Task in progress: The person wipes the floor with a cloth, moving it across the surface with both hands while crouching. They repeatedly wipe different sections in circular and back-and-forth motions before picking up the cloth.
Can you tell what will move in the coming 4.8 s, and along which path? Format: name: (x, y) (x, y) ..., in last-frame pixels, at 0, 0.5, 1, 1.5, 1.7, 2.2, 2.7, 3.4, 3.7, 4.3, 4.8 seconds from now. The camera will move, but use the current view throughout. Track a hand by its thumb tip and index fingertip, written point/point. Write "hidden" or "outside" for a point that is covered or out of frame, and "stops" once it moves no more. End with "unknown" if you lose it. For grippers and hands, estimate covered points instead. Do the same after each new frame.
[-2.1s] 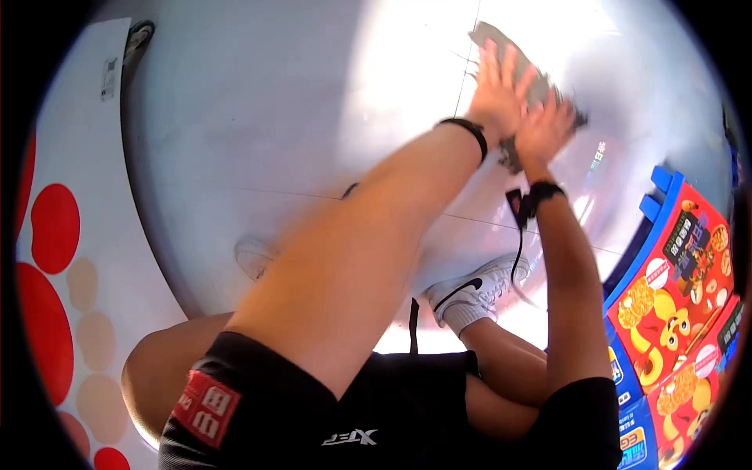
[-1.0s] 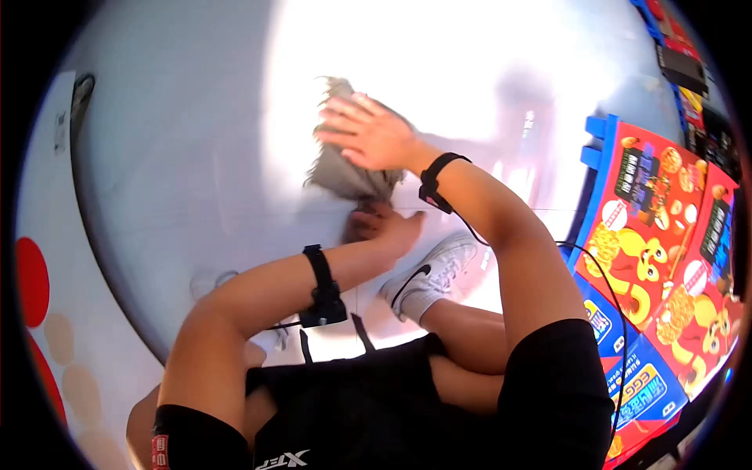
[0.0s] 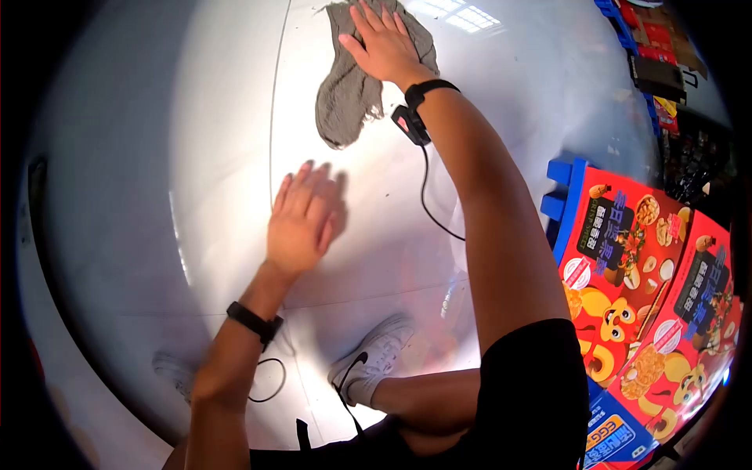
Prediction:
gray frayed cloth: (367, 65) (465, 31) (509, 109) (400, 158) (367, 239) (315, 310) (375, 273) (382, 265) (363, 293) (373, 182) (400, 175)
left hand: (327, 215)/(327, 185) (334, 202)/(331, 162) (335, 201)/(333, 162) (325, 201)/(323, 171) (324, 238)/(332, 225) (337, 335)/(355, 328) (407, 294)/(430, 270) (432, 269)/(444, 237) (391, 321)/(412, 295) (308, 281)/(308, 262) (349, 292)/(352, 276)
right hand: (345, 40)/(356, 8) (475, 15)/(496, 17) (520, 102)/(536, 127) (366, 141)/(406, 122) (322, 221)/(355, 198) (256, 332)/(275, 306) (337, 279)/(370, 255) (358, 268)/(373, 240) (321, 302)/(350, 277) (358, 160)/(393, 132) (390, 155)/(422, 131)

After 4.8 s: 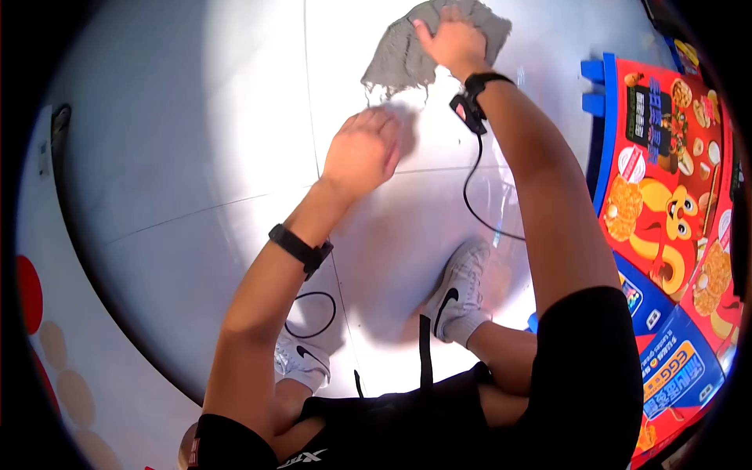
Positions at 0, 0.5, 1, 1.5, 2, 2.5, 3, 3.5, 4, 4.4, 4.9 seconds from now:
gray frayed cloth: (432, 45) (426, 94) (402, 71) (372, 79) (369, 80) (379, 119) (422, 157) (528, 205) (478, 234) (319, 165) (188, 254)
left hand: (394, 143)/(396, 124) (411, 116)/(417, 98) (372, 162)/(368, 134) (399, 110)/(410, 80) (393, 131)/(393, 92) (382, 152)/(373, 114) (431, 192)/(417, 158) (519, 227)/(534, 206) (463, 239)/(490, 232) (293, 171)/(321, 141) (187, 257)/(164, 248)
right hand: (419, 24)/(445, 8) (406, 60)/(411, 52) (362, 59)/(365, 43) (432, 32)/(429, 26) (429, 37)/(428, 25) (393, 117)/(413, 91) (430, 153)/(434, 124) (539, 200)/(556, 192) (472, 249)/(494, 255) (298, 212)/(329, 189) (219, 285)/(204, 262)

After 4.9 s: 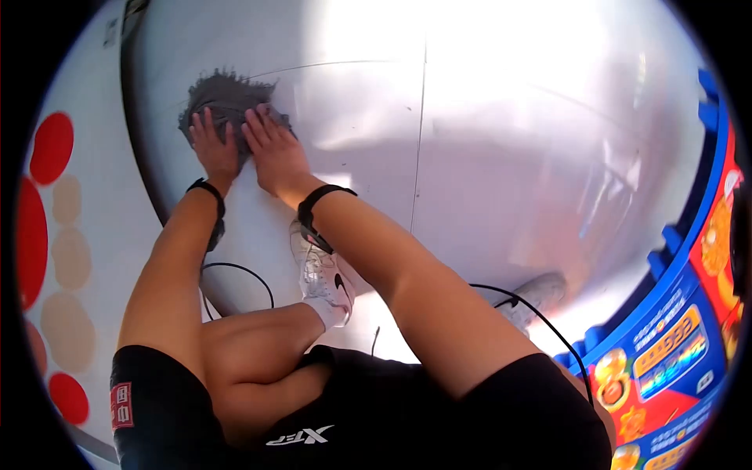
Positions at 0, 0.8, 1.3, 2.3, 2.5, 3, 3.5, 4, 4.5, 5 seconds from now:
gray frayed cloth: (233, 115) (341, 66) (582, 211) (274, 176) (383, 151) (568, 205) (539, 206) (535, 220) (594, 216) (622, 258)
left hand: (232, 124)/(208, 108) (386, 83)/(330, 70) (562, 244)/(583, 219) (277, 183)/(240, 176) (386, 171)/(336, 154) (544, 232)/(560, 192) (524, 240)/(557, 215) (531, 248)/(550, 219) (597, 246)/(612, 221) (607, 282)/(627, 271)
right hand: (257, 156)/(247, 124) (373, 23)/outside (595, 225)/(616, 227) (309, 197)/(290, 169) (439, 155)/(416, 133) (562, 229)/(589, 214) (569, 199)/(595, 187) (553, 214)/(577, 193) (625, 213)/(641, 196) (632, 263)/(645, 260)

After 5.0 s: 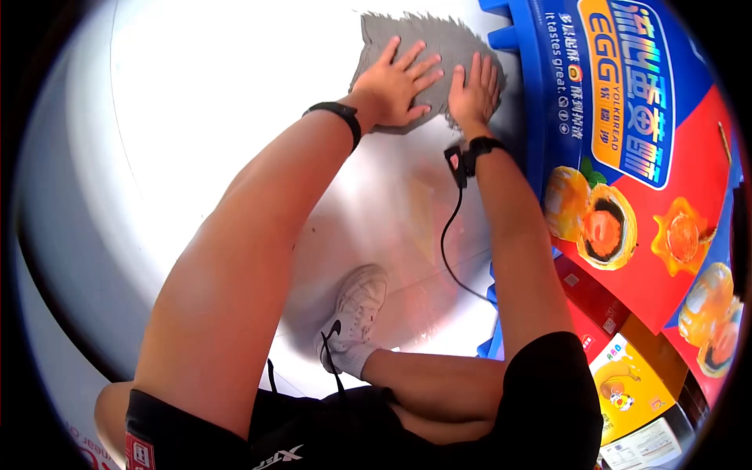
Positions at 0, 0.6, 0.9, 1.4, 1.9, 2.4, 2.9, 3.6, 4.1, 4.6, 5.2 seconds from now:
gray frayed cloth: (428, 68) (346, 171) (232, 182) (211, 178) (159, 208) (159, 200) (94, 215) (137, 270) (279, 198) (385, 217) (466, 229)
left hand: (425, 105)/(440, 70) (312, 178)/(347, 173) (209, 190)/(235, 168) (209, 196)/(224, 169) (157, 230)/(157, 208) (150, 226)/(155, 199) (100, 225)/(86, 203) (147, 273)/(125, 278) (320, 216)/(269, 195) (395, 252)/(367, 218) (450, 267)/(464, 240)
right hand: (457, 68)/(477, 53) (347, 198)/(387, 200) (223, 214)/(256, 191) (216, 213)/(242, 185) (184, 249)/(189, 221) (181, 249)/(188, 222) (114, 240)/(113, 212) (146, 268)/(126, 246) (333, 193)/(320, 157) (393, 217)/(400, 195) (475, 233)/(494, 228)

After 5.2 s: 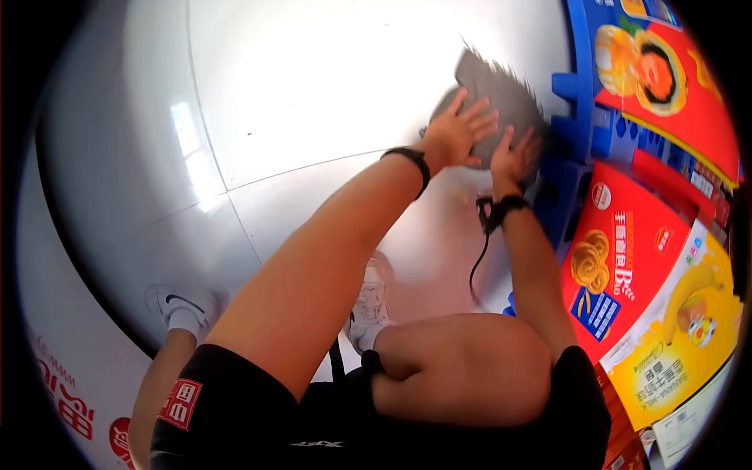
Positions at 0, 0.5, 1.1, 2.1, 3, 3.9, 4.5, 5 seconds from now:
gray frayed cloth: (496, 117) (453, 134) (305, 101) (176, 123) (186, 218) (159, 225) (155, 166) (175, 176)
left hand: (478, 159)/(493, 124) (434, 177)/(450, 137) (287, 115)/(309, 78) (168, 133)/(157, 104) (206, 229)/(177, 237) (150, 227)/(136, 222) (143, 130)/(129, 115) (169, 162)/(144, 155)
right hand: (507, 129)/(531, 129) (473, 138)/(503, 138) (282, 173)/(326, 137) (178, 210)/(190, 156) (213, 216)/(208, 192) (201, 263)/(188, 232) (187, 233)/(176, 200) (208, 237)/(205, 200)

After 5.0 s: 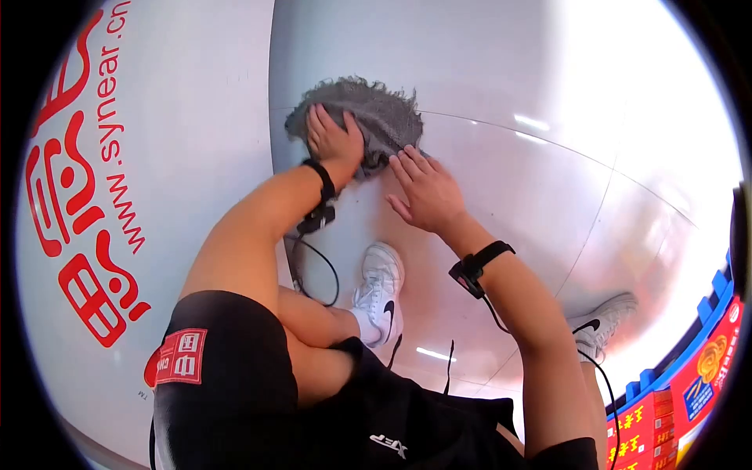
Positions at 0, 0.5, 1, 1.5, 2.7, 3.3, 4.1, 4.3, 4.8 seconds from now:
gray frayed cloth: (358, 121) (370, 117) (351, 124) (337, 186) (364, 172) (361, 167) (362, 168) (364, 170) (392, 174)
left hand: (348, 108)/(317, 97) (360, 102)/(331, 85) (340, 110)/(311, 91) (328, 183)/(299, 183) (365, 189)/(336, 192) (359, 184)/(330, 192) (360, 183)/(330, 192) (359, 185)/(327, 194) (377, 193)/(339, 191)
right hand: (390, 190)/(394, 151) (411, 162)/(418, 145) (367, 149)/(357, 126) (368, 197)/(348, 177) (357, 182)/(337, 170) (355, 177)/(338, 160) (357, 178)/(339, 161) (355, 179)/(337, 161) (387, 189)/(375, 163)

